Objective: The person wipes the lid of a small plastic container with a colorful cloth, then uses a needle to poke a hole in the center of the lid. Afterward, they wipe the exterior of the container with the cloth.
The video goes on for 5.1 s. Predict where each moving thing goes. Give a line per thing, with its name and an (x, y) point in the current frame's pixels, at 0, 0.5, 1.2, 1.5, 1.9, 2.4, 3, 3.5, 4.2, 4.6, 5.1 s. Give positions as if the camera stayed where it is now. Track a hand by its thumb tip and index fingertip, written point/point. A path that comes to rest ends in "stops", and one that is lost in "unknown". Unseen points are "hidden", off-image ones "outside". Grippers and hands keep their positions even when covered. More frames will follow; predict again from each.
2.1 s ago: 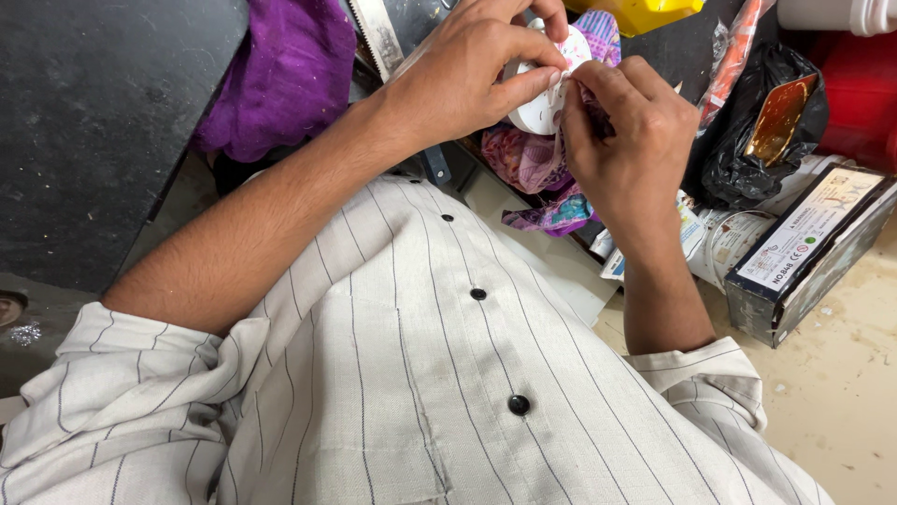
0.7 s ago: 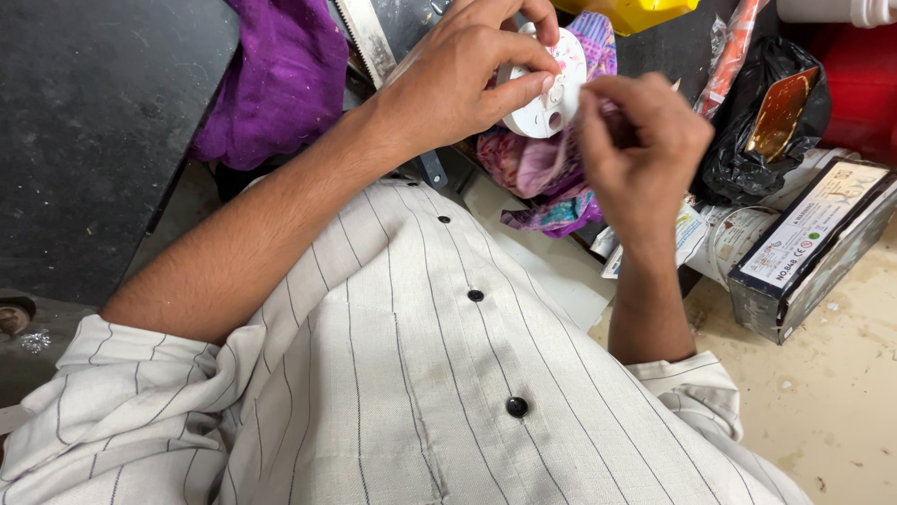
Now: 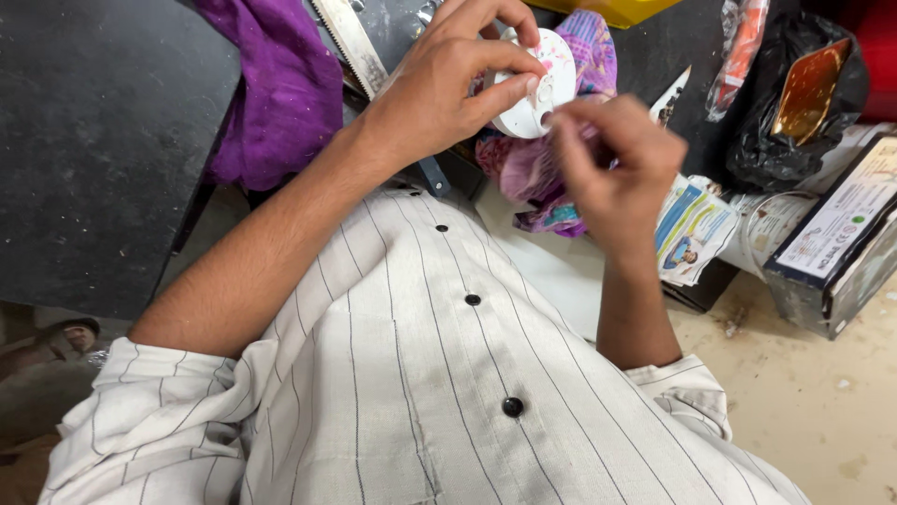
clear sprinkle jar with white lid: (533, 84) (542, 86) (789, 352) (642, 224) (598, 221) (576, 229) (597, 244) (593, 231) (591, 227) (606, 218) (786, 454)
pink and purple patterned cloth: (544, 161) (576, 138) (580, 155) (650, 166) (667, 251) (659, 229) (668, 226) (643, 207) (628, 195) (614, 231) (598, 227)
left hand: (530, 86)/(534, 74) (525, 146)/outside (655, 424)/(736, 199) (598, 269)/(635, 147) (579, 238)/(610, 145) (568, 236)/(592, 161) (577, 260)/(614, 179) (573, 261)/(605, 183) (565, 262)/(601, 193) (568, 255)/(615, 182) (674, 486)/(789, 381)
right hand: (562, 119)/(564, 113) (614, 144)/(619, 137) (595, 184)/(600, 180) (657, 199)/(665, 194) (668, 215)/(683, 203) (652, 213)/(660, 189) (658, 235)/(662, 217) (630, 228)/(628, 210) (601, 230)/(605, 209) (625, 215)/(619, 197) (655, 214)/(653, 202)

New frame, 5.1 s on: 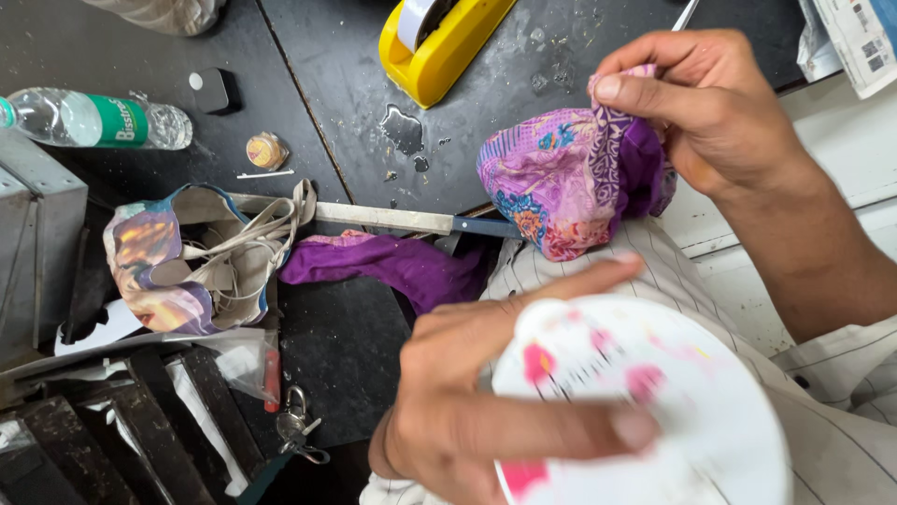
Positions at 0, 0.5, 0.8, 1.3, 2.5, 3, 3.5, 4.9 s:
clear sprinkle jar with white lid: (638, 414) (463, 166) (452, 140) (441, 136) (458, 137) stops
pink and purple patterned cloth: (575, 175) (572, 176) (551, 171) (533, 173) (594, 153) (604, 151) (571, 185) (576, 178)
left hand: (611, 480)/(584, 328) (512, 195)/(440, 145) (500, 175)/(437, 124) (506, 168)/(499, 146) (471, 146)/(463, 125) (474, 144)/(463, 122) (473, 149)/(461, 121) (470, 144)/(457, 118)
right hand: (614, 91)/(605, 81) (596, 98)/(580, 90) (566, 124)/(556, 112) (529, 169)/(521, 154) (484, 139)/(485, 129) (482, 134)/(484, 122) (489, 140)/(483, 130) (484, 129)/(483, 121)

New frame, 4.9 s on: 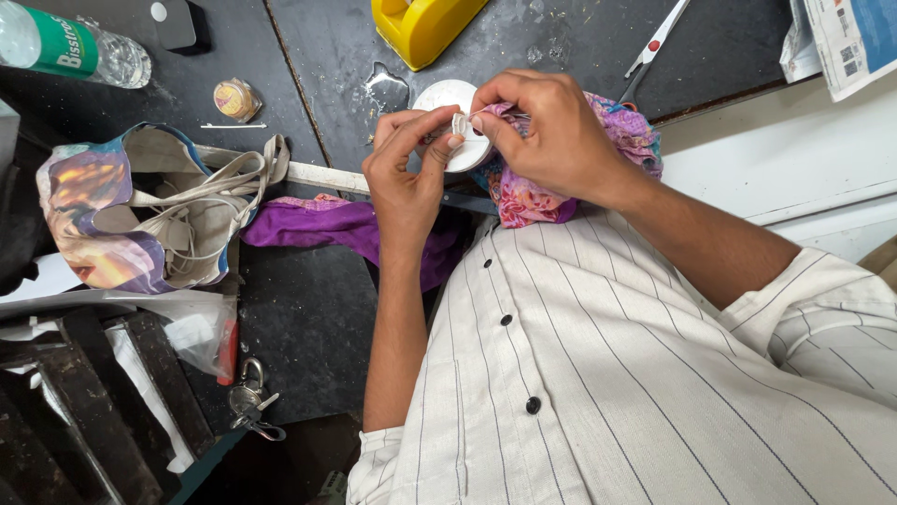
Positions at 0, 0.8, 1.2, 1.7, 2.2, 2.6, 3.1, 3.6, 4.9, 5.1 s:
clear sprinkle jar with white lid: (453, 126) (451, 127) (456, 125) (450, 131) (450, 134) (445, 123) (457, 116) (493, 128) (455, 136) (448, 140)
pink and purple patterned cloth: (568, 175) (576, 166) (554, 162) (551, 164) (552, 164) (551, 163) (554, 161) (565, 166) (545, 172) (542, 177)
left hand: (461, 134)/(448, 107) (460, 134)/(449, 109) (468, 144)/(413, 103) (474, 166)/(410, 135) (458, 155)/(411, 137) (461, 140)/(388, 111) (509, 157)/(490, 105) (529, 158)/(525, 126) (500, 159)/(453, 139) (492, 162)/(446, 155)
right hand: (477, 120)/(476, 111) (473, 134)/(467, 120) (508, 69)/(514, 65) (514, 90)/(518, 79) (514, 91)/(518, 81) (503, 94)/(508, 83) (509, 90)/(512, 78) (529, 78)/(529, 72) (584, 103)/(563, 80) (570, 127)/(575, 87)

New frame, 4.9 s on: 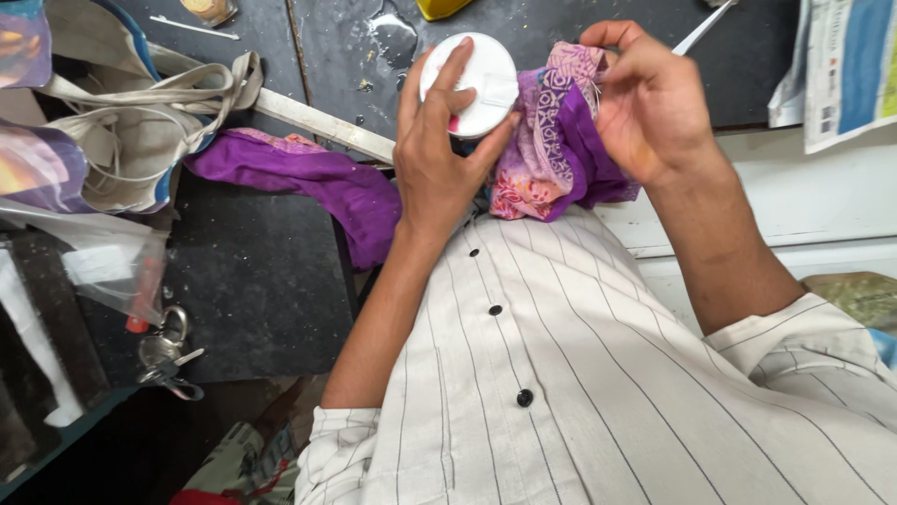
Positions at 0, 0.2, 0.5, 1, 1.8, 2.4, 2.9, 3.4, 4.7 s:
clear sprinkle jar with white lid: (469, 87) (460, 91) (454, 101) (337, 118) (337, 118) (446, 74) (414, 141) (445, 176) (498, 126)
pink and purple patterned cloth: (558, 140) (551, 146) (573, 146) (600, 136) (575, 107) (556, 129) (563, 128) (573, 131) (562, 67)
left hand: (513, 120)/(466, 90) (503, 122)/(454, 108) (501, 135)/(452, 113) (376, 217)/(330, 194) (338, 322)/(293, 322) (491, 111)/(393, 18) (329, 131)/(424, 44) (370, 183)/(463, 79) (525, 204)/(460, 101)
right hand: (612, 67)/(594, 38) (589, 93)/(601, 49) (696, 67)/(689, 39) (755, 57)/(749, 53) outside outside/(622, 3) outside (565, 34)/outside (532, 80)/(489, 21)

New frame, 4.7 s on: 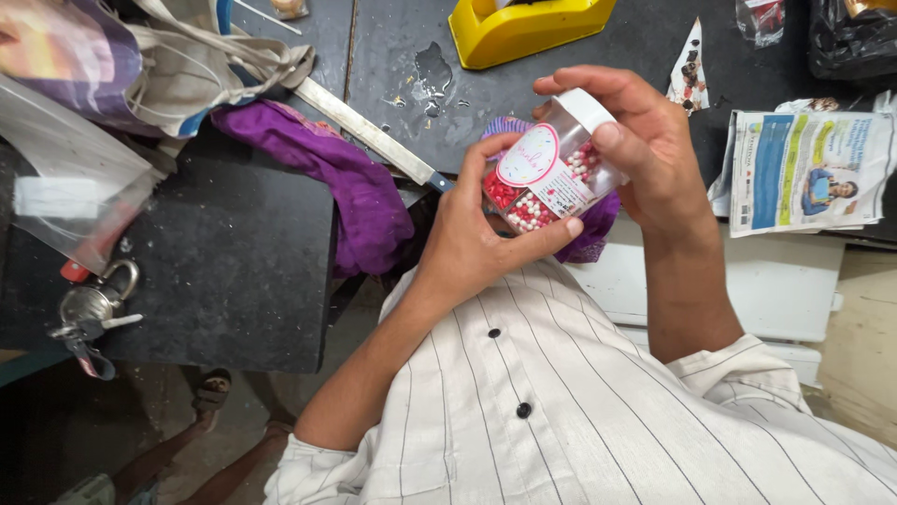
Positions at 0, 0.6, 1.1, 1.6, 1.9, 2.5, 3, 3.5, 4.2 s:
clear sprinkle jar with white lid: (552, 166) (555, 167) (555, 212) (500, 182) (508, 170) (531, 157) (536, 178) (529, 165) (543, 171)
left hand: (571, 233)/(520, 139) (559, 230)/(520, 148) (509, 190)/(565, 189) (416, 144)/(544, 174) (429, 137)/(557, 169) (448, 143)/(584, 204) (459, 163)/(583, 203) (448, 152)/(583, 216) (458, 159)/(591, 221)
right hand: (604, 130)/(565, 80) (590, 107)/(551, 88) (614, 167)/(544, 117) (703, 81)/(635, 79) (602, 151)/(560, 110) (603, 129)/(533, 113) (607, 181)/(550, 115) (595, 123)/(538, 128) (590, 102)/(519, 127)

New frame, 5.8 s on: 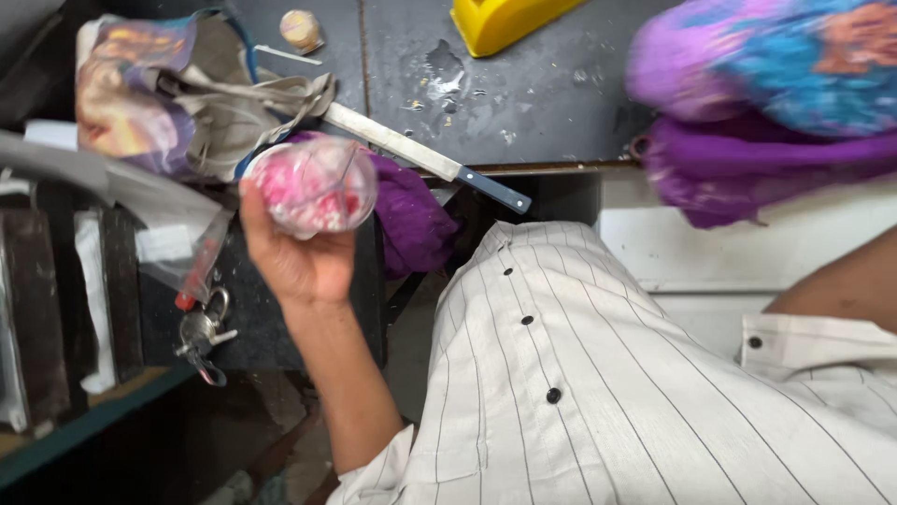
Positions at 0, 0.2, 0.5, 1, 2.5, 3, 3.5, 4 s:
clear sprinkle jar with white lid: (314, 185) (356, 177) (404, 176) (405, 170) (404, 189) (404, 201) (390, 210) (409, 224)
pink and purple patterned cloth: hidden (732, 91) (554, 153) (513, 178) (517, 215) (511, 170) (494, 186) (487, 178)
left hand: (247, 188)/(285, 154) (289, 180)/(338, 150) (342, 169)/(393, 144) (354, 163)/(392, 136) (335, 189)/(397, 143) (353, 214)/(371, 133) (374, 255)/(326, 159) (361, 233)/(393, 165)

